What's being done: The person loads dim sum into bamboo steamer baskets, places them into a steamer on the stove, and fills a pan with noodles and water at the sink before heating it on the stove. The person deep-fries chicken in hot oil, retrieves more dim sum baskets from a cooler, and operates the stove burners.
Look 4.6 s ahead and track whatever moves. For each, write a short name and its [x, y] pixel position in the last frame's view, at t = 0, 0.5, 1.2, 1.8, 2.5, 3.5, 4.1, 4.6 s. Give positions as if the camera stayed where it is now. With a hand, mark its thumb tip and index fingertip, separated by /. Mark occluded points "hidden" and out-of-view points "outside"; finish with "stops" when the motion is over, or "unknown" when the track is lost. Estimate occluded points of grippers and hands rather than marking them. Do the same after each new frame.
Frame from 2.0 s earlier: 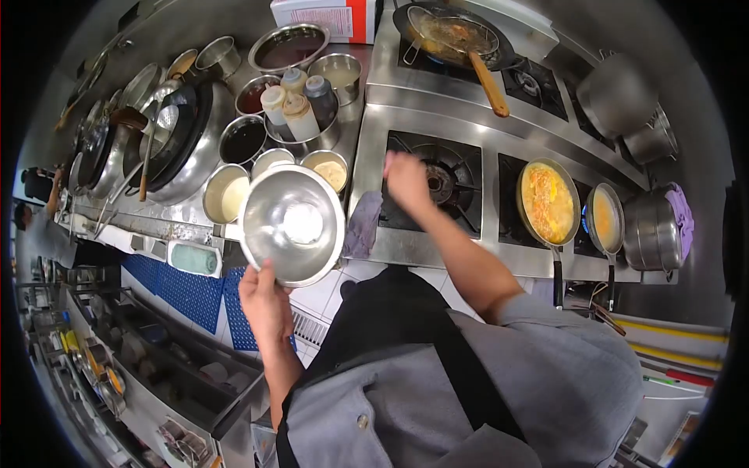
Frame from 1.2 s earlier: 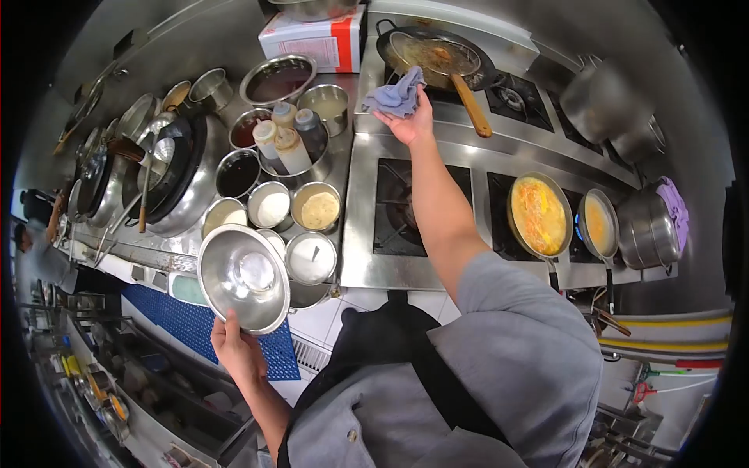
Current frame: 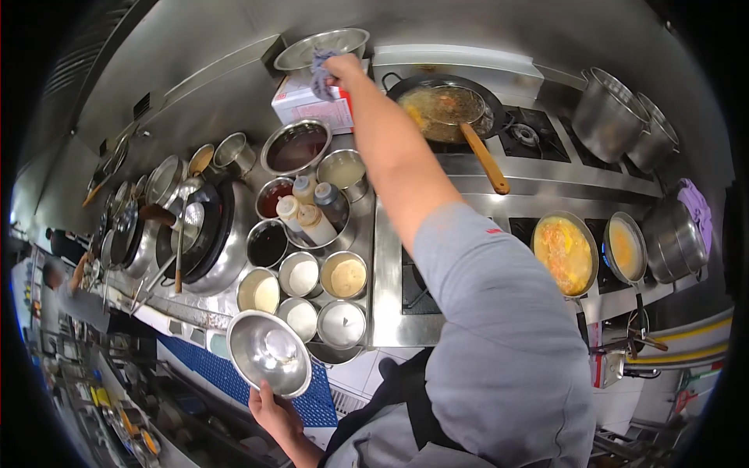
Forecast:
steel mixing bowl: [269, 353] [280, 346] [360, 318] [381, 308] outside [587, 461] hidden hidden
grey-lavender cloth: [323, 75] [332, 65] [374, 214] [403, 323] stops
left hand: [263, 381]/[263, 369] [270, 374]/[273, 362] [330, 339]/[336, 326] [348, 329]/[356, 318] outside [603, 445]/[598, 446] unknown
right hand: [323, 65]/[325, 64] [326, 63]/[328, 63] [451, 270]/[448, 266] [488, 171]/[482, 173] outside outside outside outside

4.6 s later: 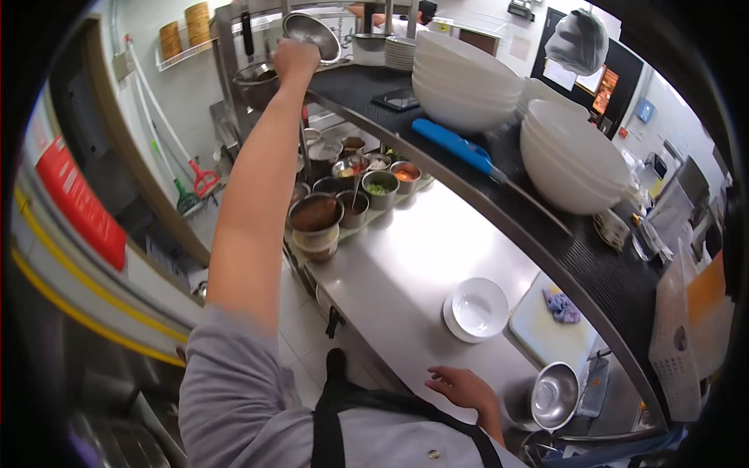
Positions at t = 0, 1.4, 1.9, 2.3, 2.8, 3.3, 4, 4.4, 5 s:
blue towel: [626, 450] [626, 450] [626, 450] [625, 456] [588, 467] [576, 464] [566, 461] hidden hidden
left hand: [305, 46]/[289, 45] outside outside/[544, 467] outside outside outside outside/[530, 466] outside outside
right hand: [428, 383]/[434, 372] [409, 374]/[423, 379] outside outside outside outside outside outside outside

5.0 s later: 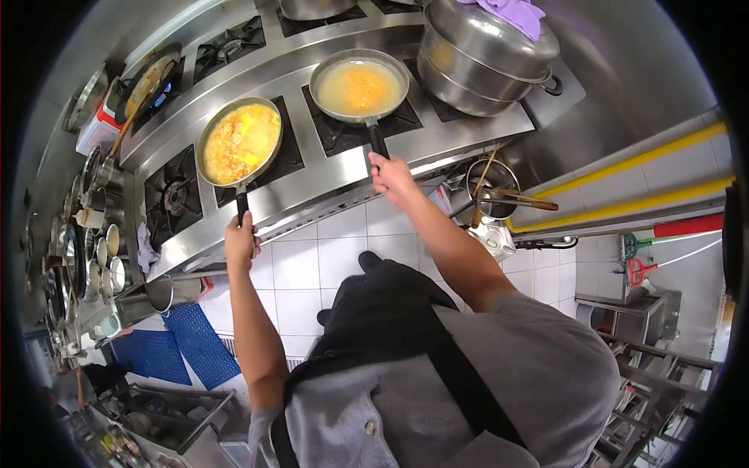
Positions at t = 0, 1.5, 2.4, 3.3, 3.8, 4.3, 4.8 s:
steel steamer lid: [495, 32] [503, 17] hidden hidden hidden hidden hidden
bright purple cloth: [509, 13] outside hidden hidden hidden hidden hidden
left hand: [249, 212]/[252, 222] [340, 327]/[335, 328] [257, 345]/[252, 342] [228, 458]/[237, 457] outside outside outside
right hand: [367, 157]/[373, 165] outside [150, 337]/[142, 333] outside outside outside unknown

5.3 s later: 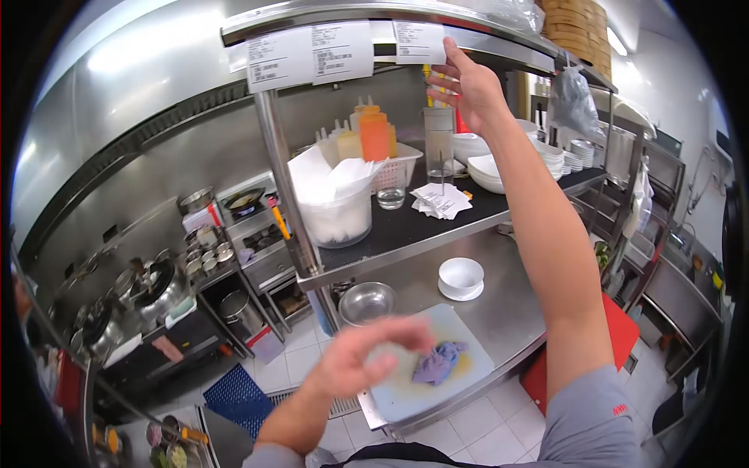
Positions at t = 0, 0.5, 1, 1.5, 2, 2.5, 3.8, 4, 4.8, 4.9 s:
short paper order ticket: [419, 42] [355, 53] [351, 44] [433, 46] hidden hidden hidden hidden hidden hidden
long paper order ticket: [342, 51] [342, 51] [338, 67] [428, 61] hidden hidden hidden hidden hidden hidden
red cooler lid: [617, 331] [617, 331] [617, 331] [617, 331] [617, 331] [617, 331] [622, 291] [612, 286] [597, 292] [597, 292]
bamboo basket of siomai: hidden hidden hidden hidden hidden hidden [612, 326] [612, 326] [584, 350] [581, 353]
bamboo basket of siomai: hidden hidden hidden hidden hidden hidden [639, 327] [639, 327] [616, 355] [614, 358]
left hand: [398, 360]/[422, 323] [303, 279]/[327, 266] [279, 287]/[301, 281] [378, 282]/[392, 278] [482, 351]/[486, 348] [527, 397]/[526, 394] [613, 317]/[612, 293] [605, 299]/[606, 281] [575, 344]/[577, 342] [573, 346]/[574, 346]
right hand: [445, 47]/[438, 64] [369, 73]/[370, 82] [375, 33]/[358, 51] [454, 44]/[440, 57] [521, 340]/[519, 333] [599, 436]/[587, 446] [626, 300]/[621, 301] [623, 303]/[620, 303] [623, 356]/[620, 357] [620, 358]/[618, 359]

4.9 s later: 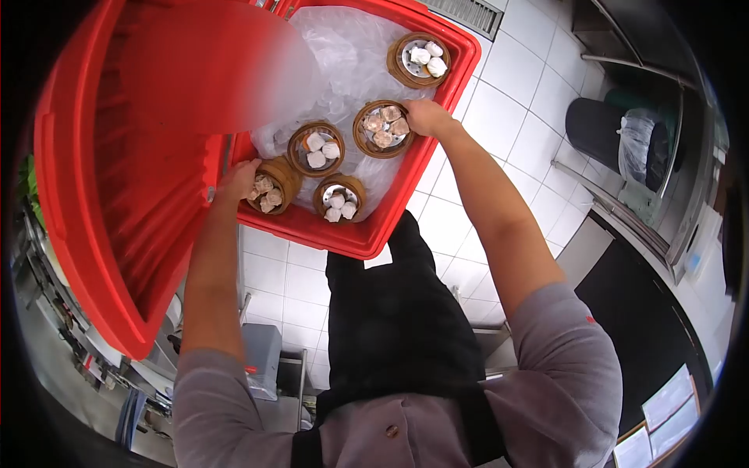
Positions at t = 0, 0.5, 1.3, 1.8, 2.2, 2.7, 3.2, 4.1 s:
bamboo basket of siomai: [269, 190] [265, 192] [164, 375] [140, 350] [119, 318] [88, 299] stops
bamboo basket of siomai: [384, 128] [382, 132] [198, 422] [115, 363] [104, 337] [72, 313] stops
bamboo basket of white dumplings: [339, 200] [339, 200] [339, 200] [339, 200] [339, 200] [339, 200] [338, 202] [293, 300]
bamboo basket of white dumplings with orange garnish: [316, 149] [316, 149] [316, 149] [316, 149] [316, 149] [316, 149] [316, 150] [340, 259]
left hand: [248, 177]/[258, 156] [247, 182]/[264, 160] [166, 394]/[166, 386] [131, 378]/[139, 358] [112, 361]/[119, 342] [99, 357]/[103, 343] [312, 213]/[308, 204] [251, 322]/[251, 312]
right hand: [410, 115]/[406, 109] [404, 120]/[403, 111] [207, 418]/[200, 398] [111, 366]/[116, 356] [135, 384]/[136, 371] [344, 298]/[356, 289] [330, 134]/[332, 121] [353, 244]/[349, 219]

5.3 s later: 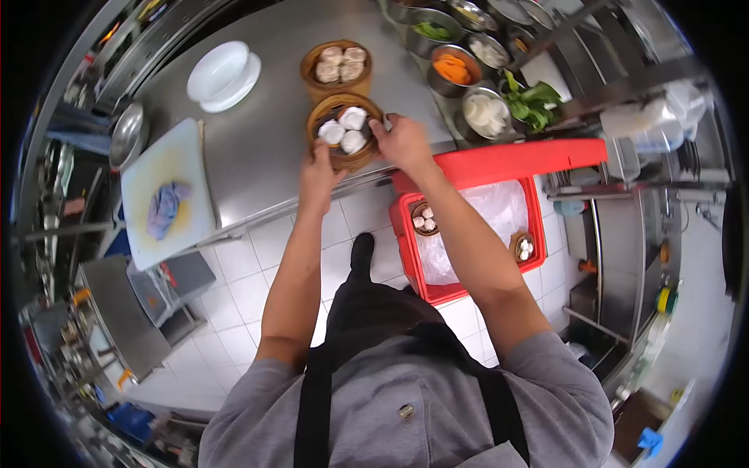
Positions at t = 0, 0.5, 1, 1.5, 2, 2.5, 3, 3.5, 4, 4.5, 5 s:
red cooler lid: [509, 161] [509, 161] [509, 162] [532, 188] [463, 220] stops
bamboo basket of white dumplings: [344, 158] [351, 104] stops
bamboo basket of white dumplings with orange garnish: [344, 128] [343, 81] [349, 79] stops
bamboo basket of white dumplings: [522, 247] [522, 247] [524, 246] [522, 302] [484, 329] [368, 66] [349, 58] stops
crumpled blue-purple rag: [166, 207] [166, 207] [166, 207] [166, 207] [166, 207] [166, 207] [166, 207] [161, 199] [226, 140] [197, 208] [159, 256]
left hand: [319, 140]/[325, 143] [327, 92]/[318, 98] [471, 165]/[455, 141] [493, 220]/[500, 190] [312, 312]/[309, 296] [298, 359]/[295, 359] [217, 265]/[219, 263] [182, 183]/[178, 174] [280, 140]/[268, 116] [240, 202]/[228, 184] [266, 327]/[260, 321]
right hand: [378, 123]/[389, 130] [508, 270]/[505, 273] [519, 253]/[514, 253] [526, 316]/[521, 316] [503, 341]/[497, 346] [401, 73]/[412, 91] [379, 59]/[390, 77] [429, 184]/[422, 193] [250, 144]/[254, 129] [208, 216]/[203, 206] [206, 312]/[200, 314]

